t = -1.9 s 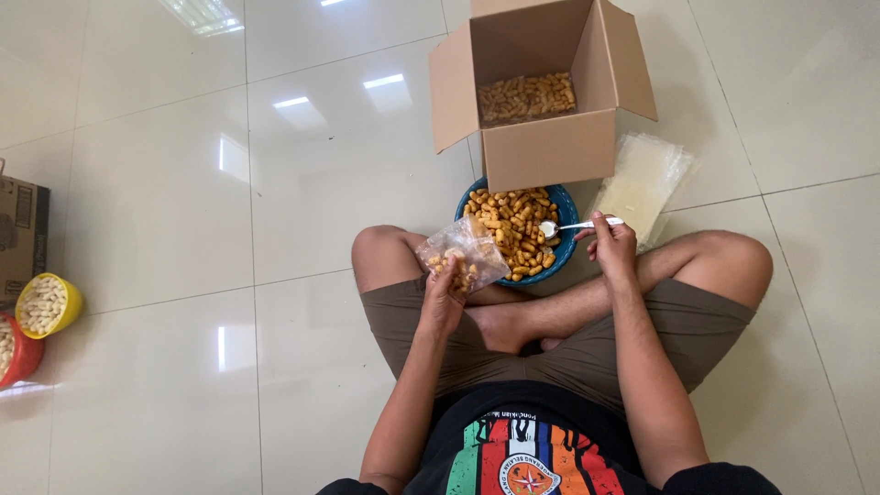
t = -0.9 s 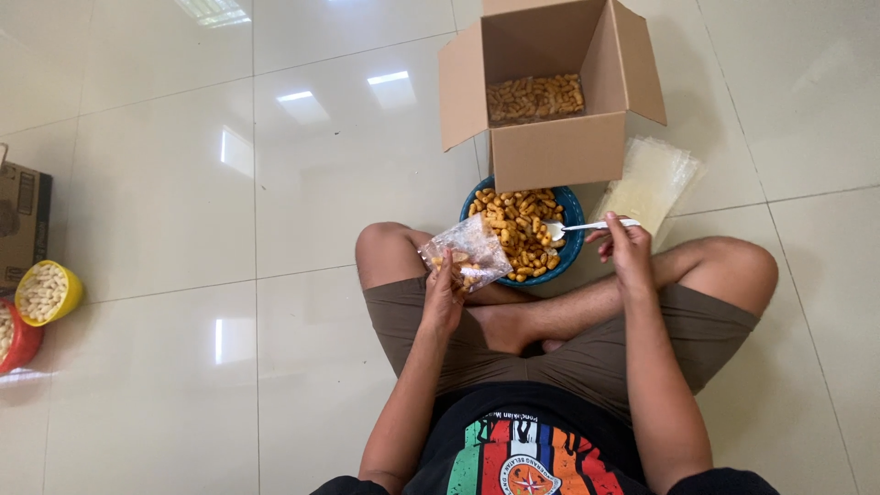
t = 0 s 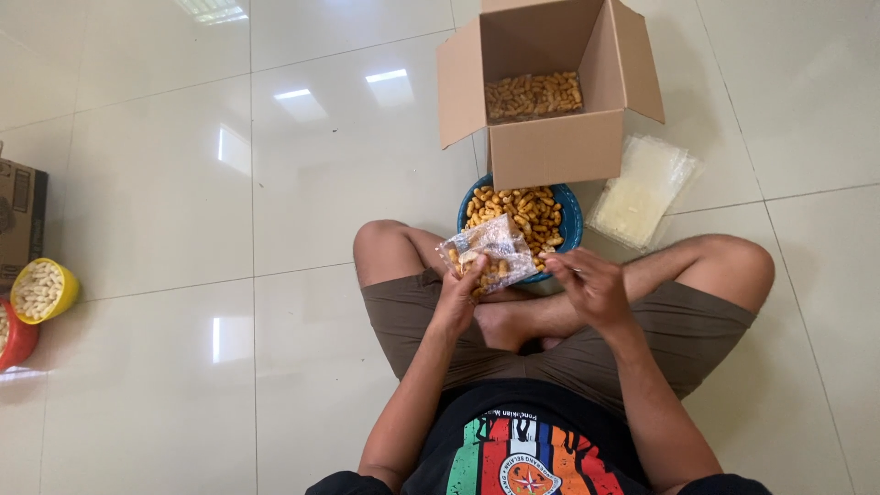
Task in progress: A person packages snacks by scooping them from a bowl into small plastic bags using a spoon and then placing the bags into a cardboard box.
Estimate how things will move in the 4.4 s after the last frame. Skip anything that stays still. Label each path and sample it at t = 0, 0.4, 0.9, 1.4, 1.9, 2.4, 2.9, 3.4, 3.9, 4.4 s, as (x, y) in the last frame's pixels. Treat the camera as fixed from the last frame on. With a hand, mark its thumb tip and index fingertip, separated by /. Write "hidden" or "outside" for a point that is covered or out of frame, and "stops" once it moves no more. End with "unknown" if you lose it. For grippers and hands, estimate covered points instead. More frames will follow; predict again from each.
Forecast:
metal spoon: (533, 256) (589, 228) (573, 226) (570, 228) (569, 231) (569, 227) (540, 240) (527, 254) (590, 208) (572, 222)
small clear plastic bag of snacks: (487, 256) (479, 261) (456, 258) (456, 258) (453, 258) (454, 257) (481, 262) (479, 261) (473, 259) (464, 258)
left hand: (485, 257)/(484, 254) (471, 259)/(472, 258) (442, 255)/(447, 258) (444, 252)/(452, 256) (443, 250)/(445, 255) (443, 247)/(447, 254) (465, 252)/(475, 258) (469, 253)/(482, 256) (474, 267)/(475, 258) (454, 262)/(464, 257)
right hand: (553, 262)/(542, 260) (627, 224)/(609, 240) (582, 219)/(579, 230) (580, 216)/(574, 230) (591, 215)/(582, 229) (595, 213)/(585, 225) (558, 227)/(552, 239) (543, 258)/(533, 257) (609, 203)/(601, 217) (581, 217)/(582, 224)

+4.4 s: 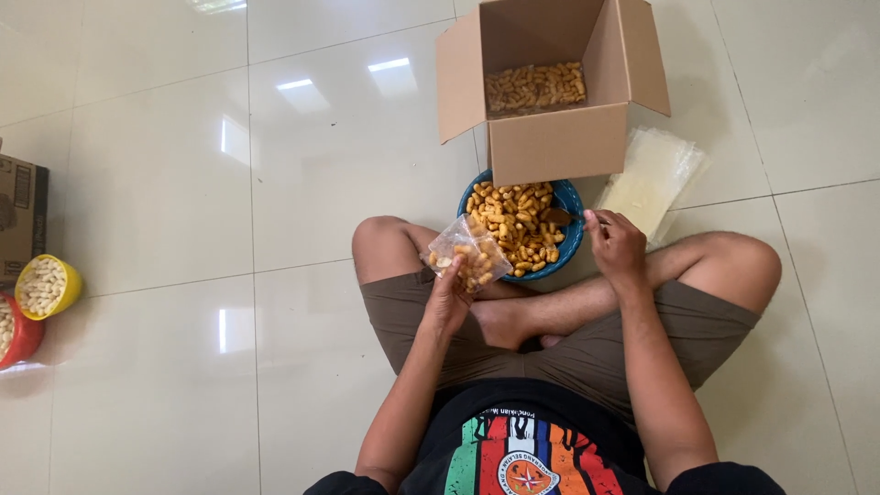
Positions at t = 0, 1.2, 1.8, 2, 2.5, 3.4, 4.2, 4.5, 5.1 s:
metal spoon: (576, 219) (584, 220) (577, 223) (579, 224) (586, 222) (583, 221) (540, 240) (543, 245) (578, 227)
small clear plastic bag of snacks: (466, 254) (470, 255) (469, 258) (468, 257) (464, 257) (504, 241) (501, 251) (496, 248) (465, 250)
left hand: (456, 258)/(466, 253) (453, 256)/(459, 264) (456, 258)/(461, 262) (452, 259)/(461, 258) (448, 252)/(458, 258) (482, 227)/(487, 231) (486, 234)/(486, 243) (482, 235)/(485, 245) (456, 240)/(465, 247)
right hand: (586, 214)/(586, 220) (606, 208)/(594, 222) (598, 210)/(591, 223) (601, 210)/(593, 223) (614, 206)/(606, 218) (612, 206)/(601, 220) (551, 240)/(544, 241) (567, 239)/(557, 245) (596, 225)/(595, 234)

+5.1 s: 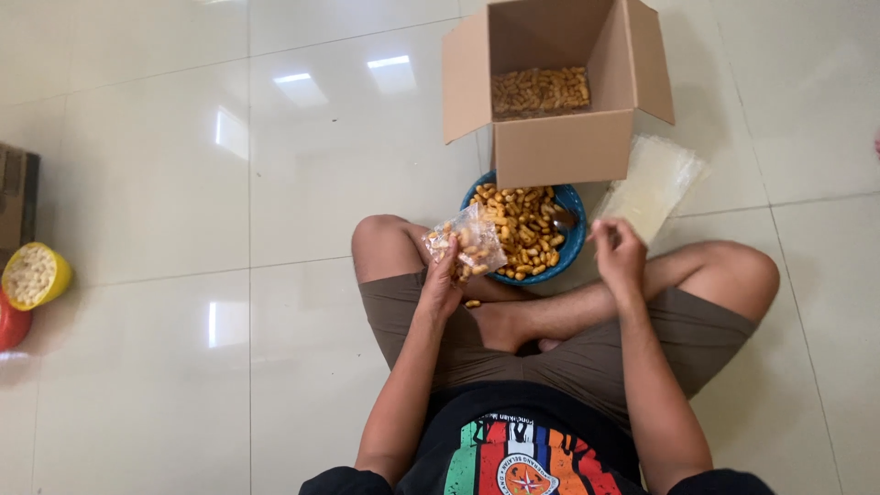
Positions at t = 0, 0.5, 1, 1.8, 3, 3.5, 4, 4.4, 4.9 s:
metal spoon: (579, 224) (568, 237) (568, 237) (568, 237) (568, 237) (568, 237) (568, 237) (573, 241) (581, 216)
small clear plastic bag of snacks: (465, 245) (447, 253) stops
left hand: (456, 234)/(464, 241) (440, 252)/(446, 247) stops
right hand: (596, 223)/(595, 231) (482, 298)/(464, 290) (517, 278)/(514, 262) (537, 286)/(537, 283) (541, 219)/(553, 210) (566, 230)/(574, 209) (566, 253)/(595, 237) (561, 256)/(580, 245) (592, 213)/(586, 213)

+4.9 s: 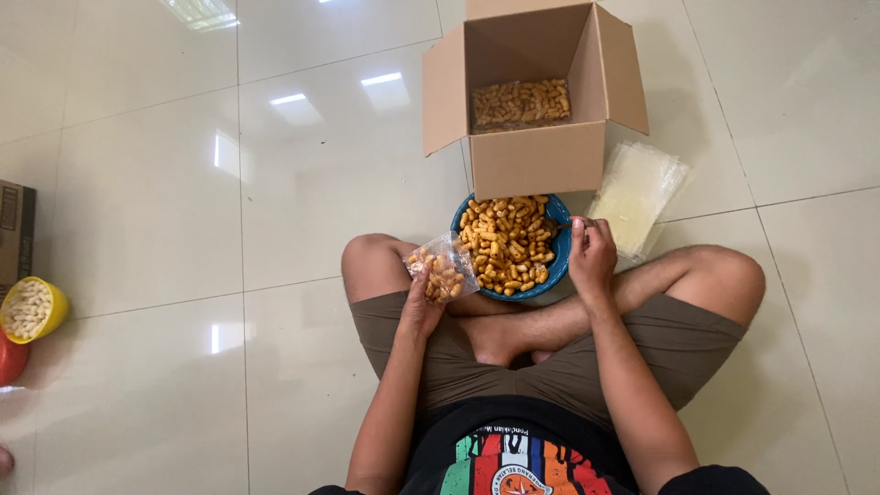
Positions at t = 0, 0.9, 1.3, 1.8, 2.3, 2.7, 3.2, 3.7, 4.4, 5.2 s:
metal spoon: (564, 226) (572, 231) (524, 244) (525, 248) (509, 257) (511, 256) (526, 245) (579, 235) (565, 233) (574, 229)
small clear plastic bag of snacks: (441, 269) (443, 268) (463, 267) (471, 255) (479, 262) (484, 268) (485, 273) (481, 272) (451, 271) (451, 282)
left hand: (425, 264)/(438, 258) (434, 265)/(442, 263) (460, 266)/(459, 263) (468, 260)/(462, 252) (455, 248)/(469, 262) (453, 249)/(466, 250) (454, 255)/(476, 256) (484, 285)/(478, 266) (430, 260)/(450, 256) (421, 263)/(454, 259)
right hand: (576, 222)/(570, 222) (602, 224)/(590, 225) (549, 238)/(537, 239) (558, 245)/(548, 241) (537, 252)/(529, 249) (535, 250)/(527, 250) (559, 240)/(549, 239) (622, 224)/(610, 223) (586, 226)/(578, 227) (598, 220)/(590, 221)

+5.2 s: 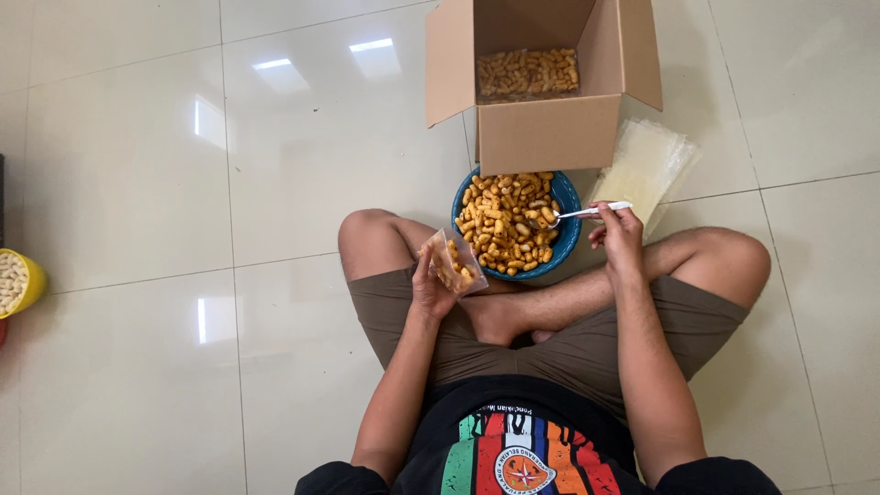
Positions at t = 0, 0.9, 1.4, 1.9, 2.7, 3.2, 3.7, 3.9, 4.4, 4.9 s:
metal spoon: (580, 212) (517, 242) (523, 242) (550, 226) (579, 211) (586, 209) (539, 216) (495, 236) (535, 234) (561, 216)
small clear plastic bag of snacks: (451, 263) (474, 258) (468, 257) (467, 258) (444, 261) (440, 262) (447, 262) (456, 257) (452, 260) (443, 262)
left hand: (420, 243)/(454, 239) (448, 251)/(468, 247) (471, 262)/(467, 247) (462, 256)/(464, 245) (418, 248)/(445, 243) (415, 246)/(447, 244) (417, 244)/(453, 241) (422, 241)/(457, 237) (431, 256)/(457, 251) (432, 265)/(453, 253)
right hand: (603, 203)/(595, 204) (544, 243)/(535, 244) (556, 234)/(545, 234) (590, 218)/(577, 219) (592, 208)/(585, 209) (606, 204)/(597, 207) (568, 216)/(557, 217) (503, 251)/(498, 259) (568, 240)/(557, 238) (585, 214)/(583, 217)

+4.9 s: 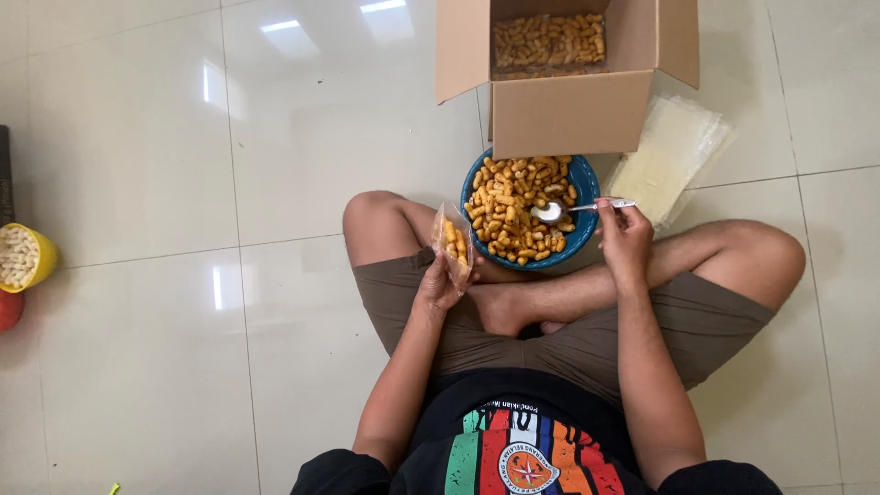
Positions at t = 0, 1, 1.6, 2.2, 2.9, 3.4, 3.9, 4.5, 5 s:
metal spoon: (577, 208) (580, 242) stops
small clear plastic bag of snacks: (452, 247) (516, 268) (522, 292) (493, 259) (484, 251) (479, 245) (495, 234) (538, 260) (527, 283)
left hand: (440, 251)/(463, 238) (524, 286)/(517, 248) (506, 246)/(517, 266) (457, 221)/(475, 238) (444, 222)/(465, 230) (431, 214)/(454, 226) (437, 223)/(471, 223) (512, 263)/(502, 225) (457, 225)/(465, 220)
right hand: (603, 202)/(601, 204) (554, 227)/(557, 209) (522, 260)/(530, 264) (523, 250)/(532, 256) (521, 226)/(509, 223) (531, 260)/(520, 253) (560, 238)/(553, 207) (521, 251)/(530, 259) (515, 288)/(524, 292)

